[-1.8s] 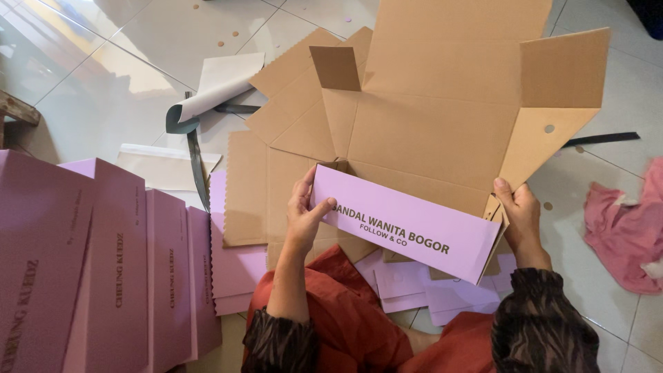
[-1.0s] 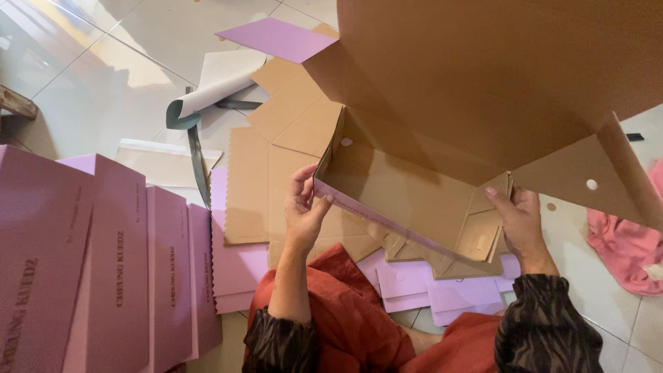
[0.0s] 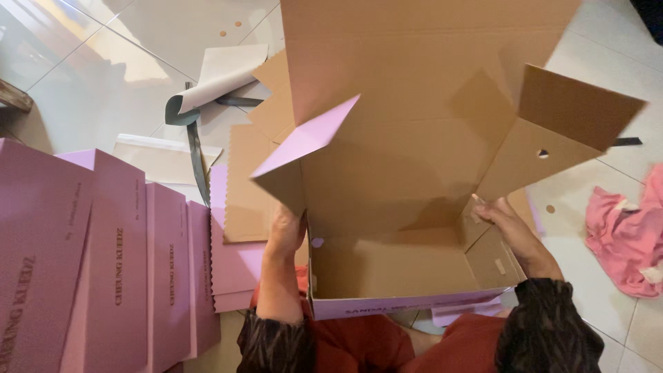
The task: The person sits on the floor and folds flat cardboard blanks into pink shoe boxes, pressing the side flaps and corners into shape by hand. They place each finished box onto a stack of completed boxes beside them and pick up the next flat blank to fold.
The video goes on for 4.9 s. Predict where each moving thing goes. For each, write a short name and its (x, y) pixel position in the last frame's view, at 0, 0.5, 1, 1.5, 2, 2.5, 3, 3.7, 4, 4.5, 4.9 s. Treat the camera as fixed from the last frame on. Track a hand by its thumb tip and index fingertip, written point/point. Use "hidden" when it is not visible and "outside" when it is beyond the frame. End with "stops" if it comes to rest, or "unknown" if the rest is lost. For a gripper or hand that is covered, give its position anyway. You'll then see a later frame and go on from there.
pink cardboard shoe box: (409, 192) (406, 204) (417, 194) (420, 190) (420, 191) (420, 194) (423, 195) (422, 195) (441, 237) (427, 253) (427, 255)
left hand: (287, 190)/(305, 175) (307, 183)/(321, 169) (302, 196)/(304, 155) (257, 289)/(277, 201) (305, 270)/(340, 213) (324, 251)/(343, 205) (335, 256)/(333, 184) (331, 264)/(292, 153) (329, 205)/(313, 180) (300, 173)/(308, 162) (299, 161)/(323, 155)
right hand: (480, 207)/(474, 204) (535, 188)/(495, 158) (582, 191)/(545, 170) (629, 224)/(564, 183) (580, 229)/(525, 184) (560, 209)/(504, 184) (530, 201)/(512, 180) (536, 204)/(544, 153) (570, 189)/(538, 167) (585, 175)/(531, 172) (573, 204)/(523, 171)

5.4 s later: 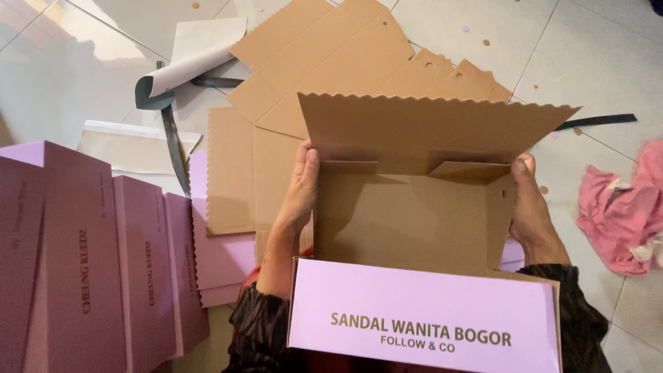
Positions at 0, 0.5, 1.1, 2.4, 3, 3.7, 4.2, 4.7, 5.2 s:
pink cardboard shoe box: (420, 243) (417, 234) (416, 232) (416, 241) (410, 238) (412, 181) (416, 183) (419, 183) (421, 189)
left hand: (312, 151)/(328, 141) (323, 150)/(333, 146) (326, 159)/(326, 143) (342, 183)/(338, 149) (340, 170)/(338, 160) (337, 167)/(300, 124) (321, 182)/(309, 143) (323, 190)/(308, 143) (328, 167)/(327, 164)
right hand: (520, 161)/(506, 156) (490, 163)/(496, 156) (472, 171)/(488, 153) (470, 196)/(471, 175) (454, 190)/(465, 186) (483, 170)/(506, 171) (490, 170)/(498, 153) (506, 172)/(511, 151) (508, 177)/(512, 157)

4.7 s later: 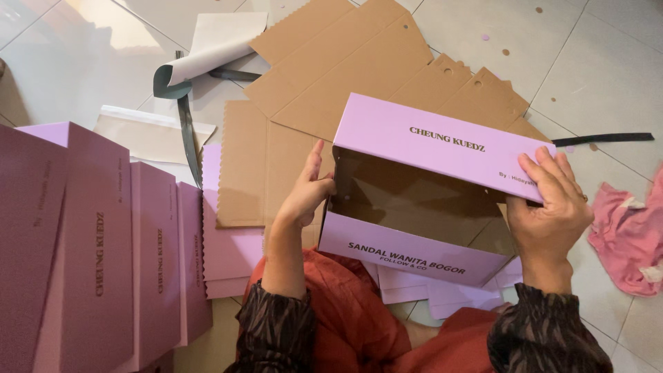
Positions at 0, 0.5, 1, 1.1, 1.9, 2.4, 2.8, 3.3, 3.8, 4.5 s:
pink cardboard shoe box: (430, 189) (431, 195) (433, 182) (433, 182) (425, 184) (426, 188) (430, 187) (435, 194) (437, 195) (444, 196)
left hand: (332, 189)/(319, 142) (339, 167)/(337, 163) (323, 157)/(332, 145) (321, 161)/(331, 146) (321, 161)/(322, 135) (309, 170)/(328, 125) (295, 175)/(330, 129) (318, 152)/(341, 141) (343, 175)/(341, 147) (333, 188)/(332, 135)
right hand: (519, 183)/(526, 162) (521, 188)/(527, 168) (512, 178)/(530, 168) (514, 179)/(530, 170) (504, 208)/(508, 175) (527, 199)/(517, 173) (548, 202)/(532, 174) (566, 213)/(545, 180) (568, 210)/(549, 182) (567, 212)/(559, 184)

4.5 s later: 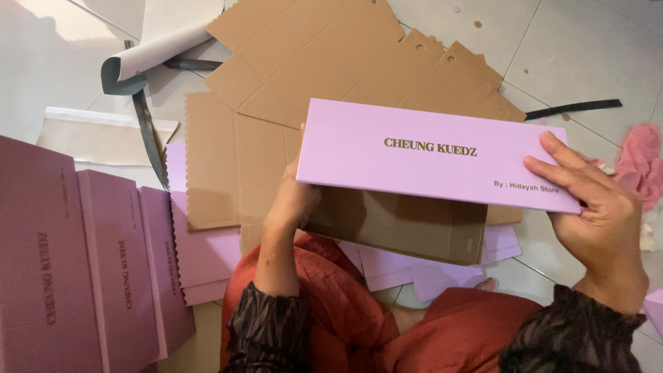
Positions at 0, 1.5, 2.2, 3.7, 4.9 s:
pink cardboard shoe box: (423, 178) (398, 175) (387, 164) (418, 140) (389, 159)
left hand: (311, 178)/(305, 123) (428, 266)/(443, 258) (358, 208)/(378, 202) (326, 179)/(316, 140) (316, 157)/(294, 136)
right hand: (543, 185)/(534, 158) (503, 215)/(494, 177) (442, 211)/(468, 164) (491, 167)/(526, 133) (440, 204)/(456, 157)

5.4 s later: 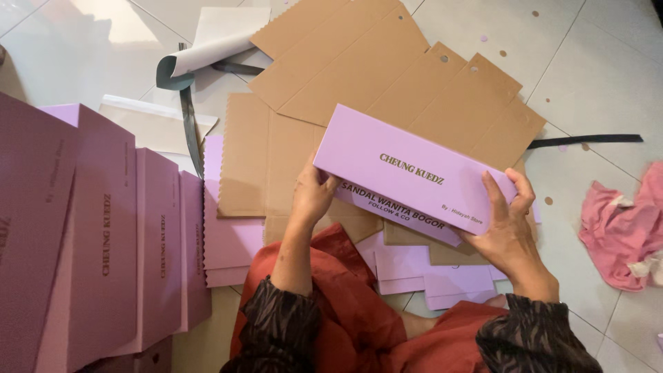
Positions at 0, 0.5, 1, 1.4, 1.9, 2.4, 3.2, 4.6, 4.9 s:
pink cardboard shoe box: (411, 176) (395, 189) (401, 188) (399, 188) (398, 189) (398, 188) (397, 188) (396, 186) (395, 182)
left hand: (340, 173)/(331, 156) (274, 182)/(283, 157) (347, 170)/(335, 141) (346, 175)/(332, 147) stops
right hand: (454, 232)/(487, 176) (446, 249)/(462, 213) (434, 253)/(434, 192) (432, 254)/(430, 193) (431, 254)/(429, 194) (429, 254)/(427, 195) (429, 255)/(427, 194) (427, 261)/(424, 195) (422, 258)/(424, 195)

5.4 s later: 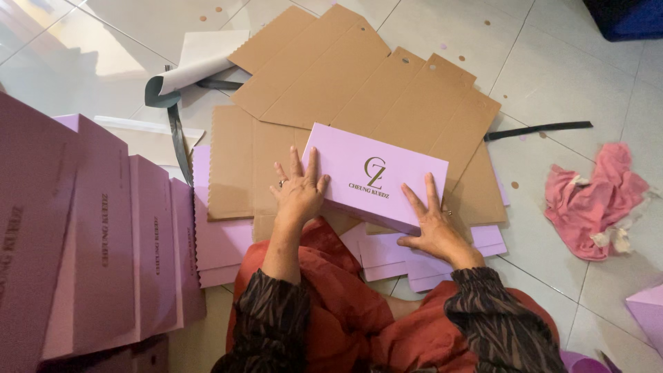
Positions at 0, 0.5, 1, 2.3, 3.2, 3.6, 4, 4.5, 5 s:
pink cardboard shoe box: (375, 178) (375, 180) (375, 179) (375, 177) (378, 186) (377, 186) (383, 177) (391, 175) (394, 178)
left hand: (327, 177)/(314, 149) (327, 179)/(313, 151) (328, 178)/(314, 150) (328, 179)/(313, 151) (304, 166)/(289, 163) (307, 167)/(304, 168) (305, 159)/(303, 156) (307, 155)/(300, 145) (306, 156)/(311, 140)
right hand: (400, 247)/(402, 186) (398, 248)/(403, 187) (396, 245)/(404, 187) (398, 228)/(406, 186) (451, 178)/(452, 175) (448, 179)/(445, 176) (460, 175)/(465, 161) (469, 175)/(472, 156) (478, 178)/(465, 161)

